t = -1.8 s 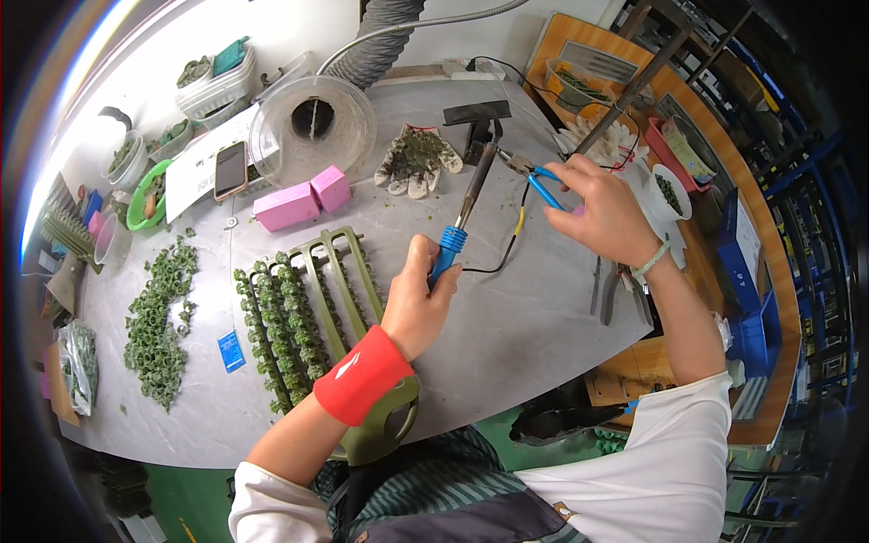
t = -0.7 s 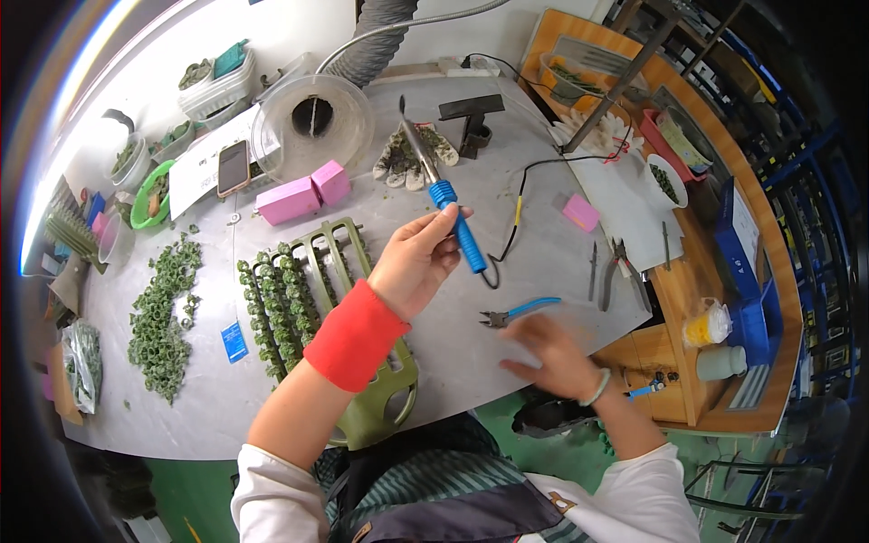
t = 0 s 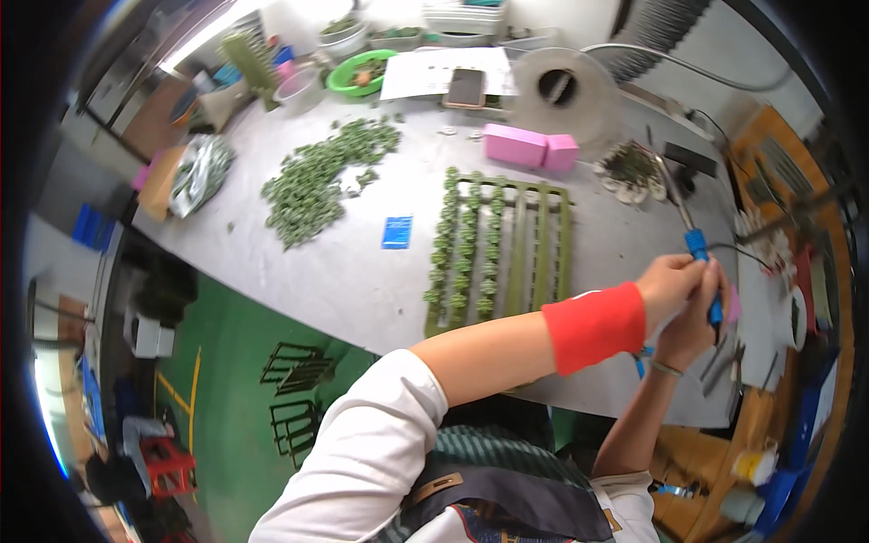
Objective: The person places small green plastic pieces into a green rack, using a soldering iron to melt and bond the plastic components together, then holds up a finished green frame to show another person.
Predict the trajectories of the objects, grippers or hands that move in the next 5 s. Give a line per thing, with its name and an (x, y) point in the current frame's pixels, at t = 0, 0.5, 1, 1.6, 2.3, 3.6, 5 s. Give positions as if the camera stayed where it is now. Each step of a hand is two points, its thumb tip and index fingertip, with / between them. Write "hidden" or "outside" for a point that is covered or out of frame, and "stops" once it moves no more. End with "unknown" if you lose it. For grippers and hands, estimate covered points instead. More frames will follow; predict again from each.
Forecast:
blue-handled soldering iron: (693, 233) (699, 229) (684, 254) (614, 241) (632, 258) (604, 241) (623, 270)
small green plastic piece: hidden hidden (363, 164) (515, 175) (517, 194) stops
left hand: (705, 263)/(709, 278) (358, 172)/(346, 170) (377, 172)/(373, 164) (516, 184)/(521, 172) (510, 163)/(508, 149) (515, 202)/(521, 191) (502, 210)/(508, 198)
right hand: (711, 268)/(708, 260) (724, 267)/(719, 248) (718, 290)/(713, 274) (658, 252)/(646, 247) (679, 270)/(669, 265) (647, 255)/(637, 249) (671, 280)/(662, 276)

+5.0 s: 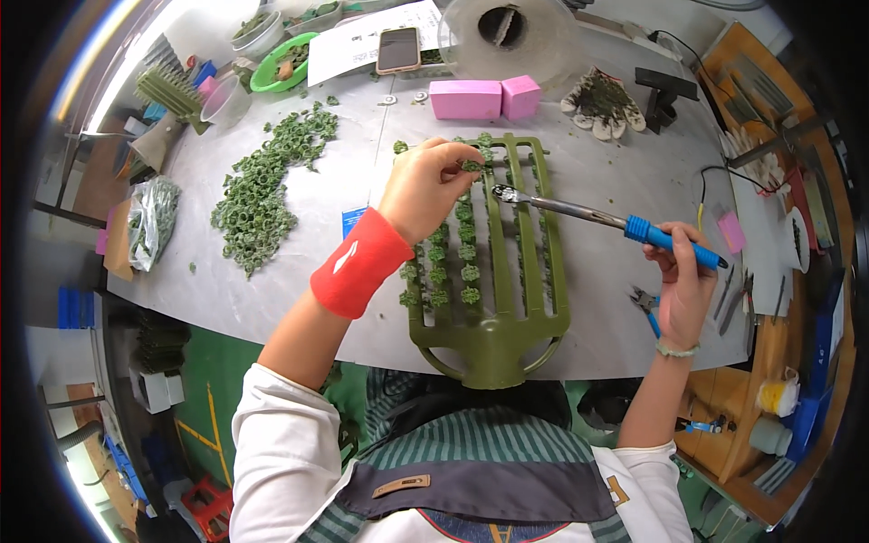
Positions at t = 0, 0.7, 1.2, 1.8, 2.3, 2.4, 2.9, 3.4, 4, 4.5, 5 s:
blue-handled soldering iron: (625, 225) (628, 231) (631, 240) (622, 237) (627, 244) (642, 250) (638, 254) (636, 257) (624, 250) (648, 266) (643, 270)
small green plastic piece: (474, 166) (494, 171) stops
small green plastic piece: hidden hidden hidden hidden hidden hidden (295, 213) (356, 200) (495, 208) stops
left hand: (473, 177)/(478, 162) (491, 180)/(496, 161) (307, 173)/(299, 166) (484, 195)/(489, 180) (485, 198)/(490, 181) (496, 197)/(498, 177) (293, 222)/(295, 207) (367, 208)/(371, 192) (493, 216)/(498, 200) (498, 209)/(498, 186) (295, 232)/(289, 217)
right hand: (681, 232)/(669, 227) (683, 237)/(672, 234) (690, 244)/(676, 245) (676, 246)/(664, 243) (681, 248)/(669, 249) (695, 257)/(684, 258) (696, 259)/(685, 258) (695, 262)/(683, 260) (677, 257)/(665, 253) (703, 271)/(692, 268) (700, 271)/(689, 272)

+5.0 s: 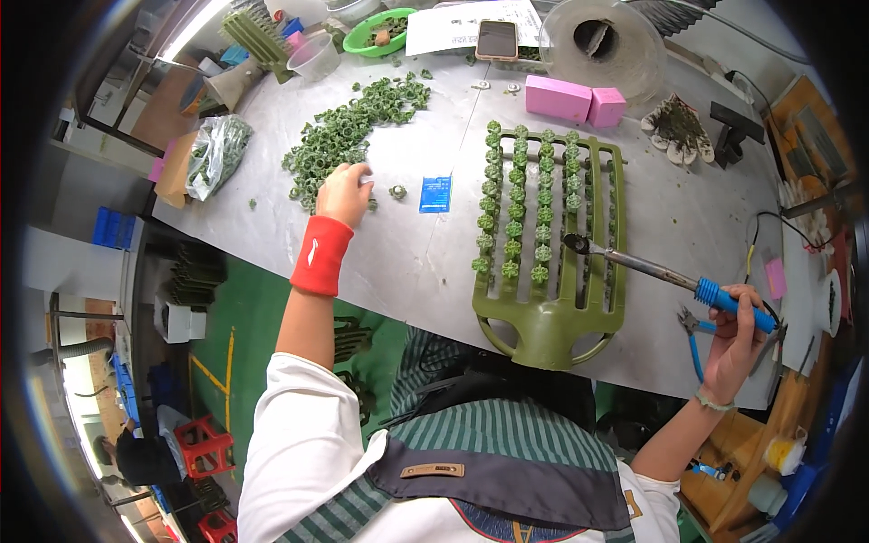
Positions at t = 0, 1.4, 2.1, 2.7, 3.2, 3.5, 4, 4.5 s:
blue-handled soldering iron: (695, 286) (701, 294) (700, 303) (688, 292) (695, 302) (697, 311) (705, 309) (709, 303)
small green plastic piece: hidden hidden (396, 184) (568, 233) (566, 237) (567, 236) hidden hidden
small green plastic piece: hidden hidden hidden hidden hidden hidden (413, 180) (415, 201)
left hand: (366, 189)/(363, 173) (570, 229)/(580, 210) (410, 189)/(399, 178) (562, 243)/(570, 225) (562, 244)/(570, 227) (384, 169)/(379, 166) (421, 185)/(418, 176) (420, 206)/(421, 197)
right hand: (746, 297)/(736, 296) (748, 307)/(743, 302) (751, 315)/(743, 310) (736, 303)/(727, 298) (744, 311)/(737, 308) (749, 318)/(740, 317) (756, 321)/(748, 317) (755, 312)/(752, 305)

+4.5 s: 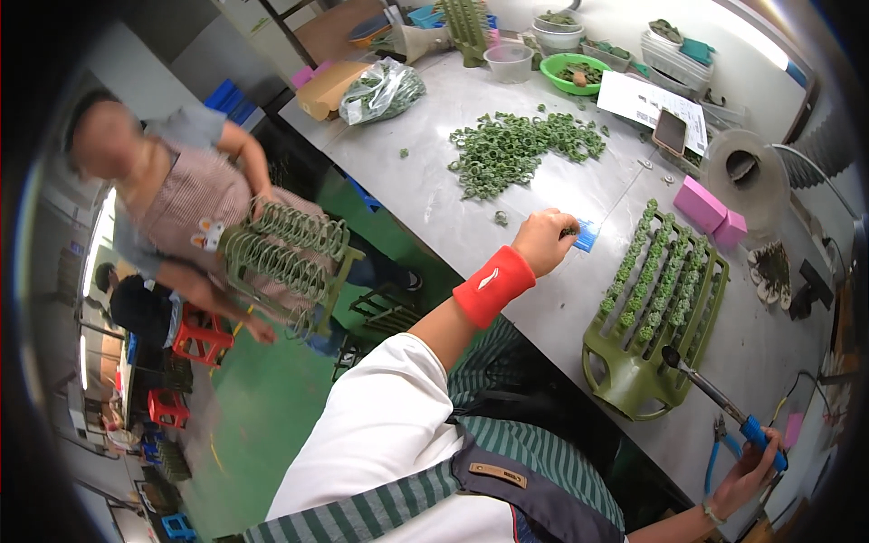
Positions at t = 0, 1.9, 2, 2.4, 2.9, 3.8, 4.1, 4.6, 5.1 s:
blue-handled soldering iron: (743, 421) (764, 405) (768, 397) (765, 375) (764, 367) (793, 411) (789, 414) (788, 415) (776, 431)
green frame with large rings: (288, 265) (288, 265) (288, 265) (288, 265) (233, 294) (299, 264) (316, 255) (330, 249) (265, 232)
small green plastic piece: (570, 231) (579, 238) (574, 240) (545, 253) stops
left hand: (570, 237)/(574, 230) (576, 248)/(580, 241) (578, 249)/(580, 233) (260, 338)/(250, 340) (239, 326)/(247, 318) (319, 338)/(313, 331) (333, 335)/(326, 329) (330, 335)/(325, 327) (369, 345)/(375, 346)
right hand: (772, 440)/(772, 435) (777, 441)/(796, 435) (784, 444)/(801, 436) (788, 456)/(808, 452) (789, 443)/(813, 437) (797, 449)/(814, 445) (791, 457)/(810, 451) (792, 450)/(809, 444) (769, 463)/(795, 451)

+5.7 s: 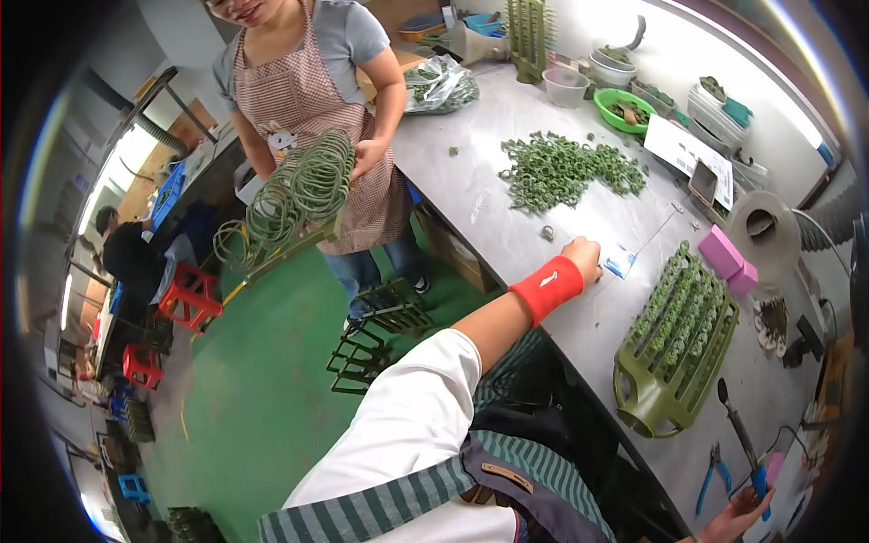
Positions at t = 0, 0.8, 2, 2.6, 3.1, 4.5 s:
blue-handled soldering iron: (755, 466) (759, 451) (766, 435) (769, 441) (768, 444) (815, 337)
green frame with large rings: (292, 201) (292, 201) (318, 213) (341, 222) stops
left hand: (597, 269)/(587, 258) (596, 273)/(596, 258) (295, 275)/(298, 273) (334, 285)/(333, 280) (335, 290)/(335, 285) (352, 280)/(358, 279)
right hand: (750, 491)/(772, 490) (763, 476)/(780, 472) (773, 474)/(785, 472) (774, 476)/(783, 472) (773, 478)/(780, 478) (834, 364)/(829, 360)

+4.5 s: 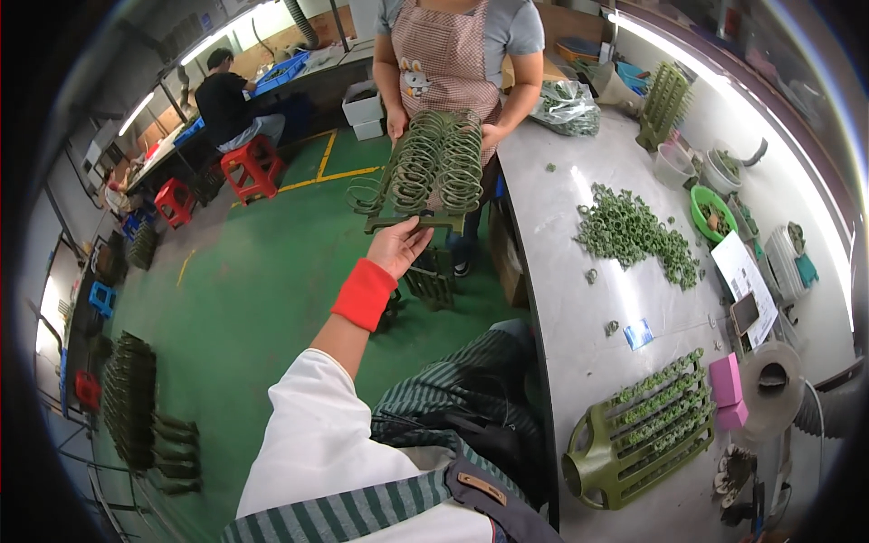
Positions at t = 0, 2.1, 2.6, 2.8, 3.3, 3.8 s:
green frame with large rings: (426, 170) (441, 158) (434, 147) (433, 146) (431, 143) (430, 137)
left hand: (413, 217)/(418, 220) (444, 223)/(451, 228) (451, 233)/(457, 240) (450, 235)/(460, 244) (452, 237)/(460, 244) (453, 248)/(462, 249)

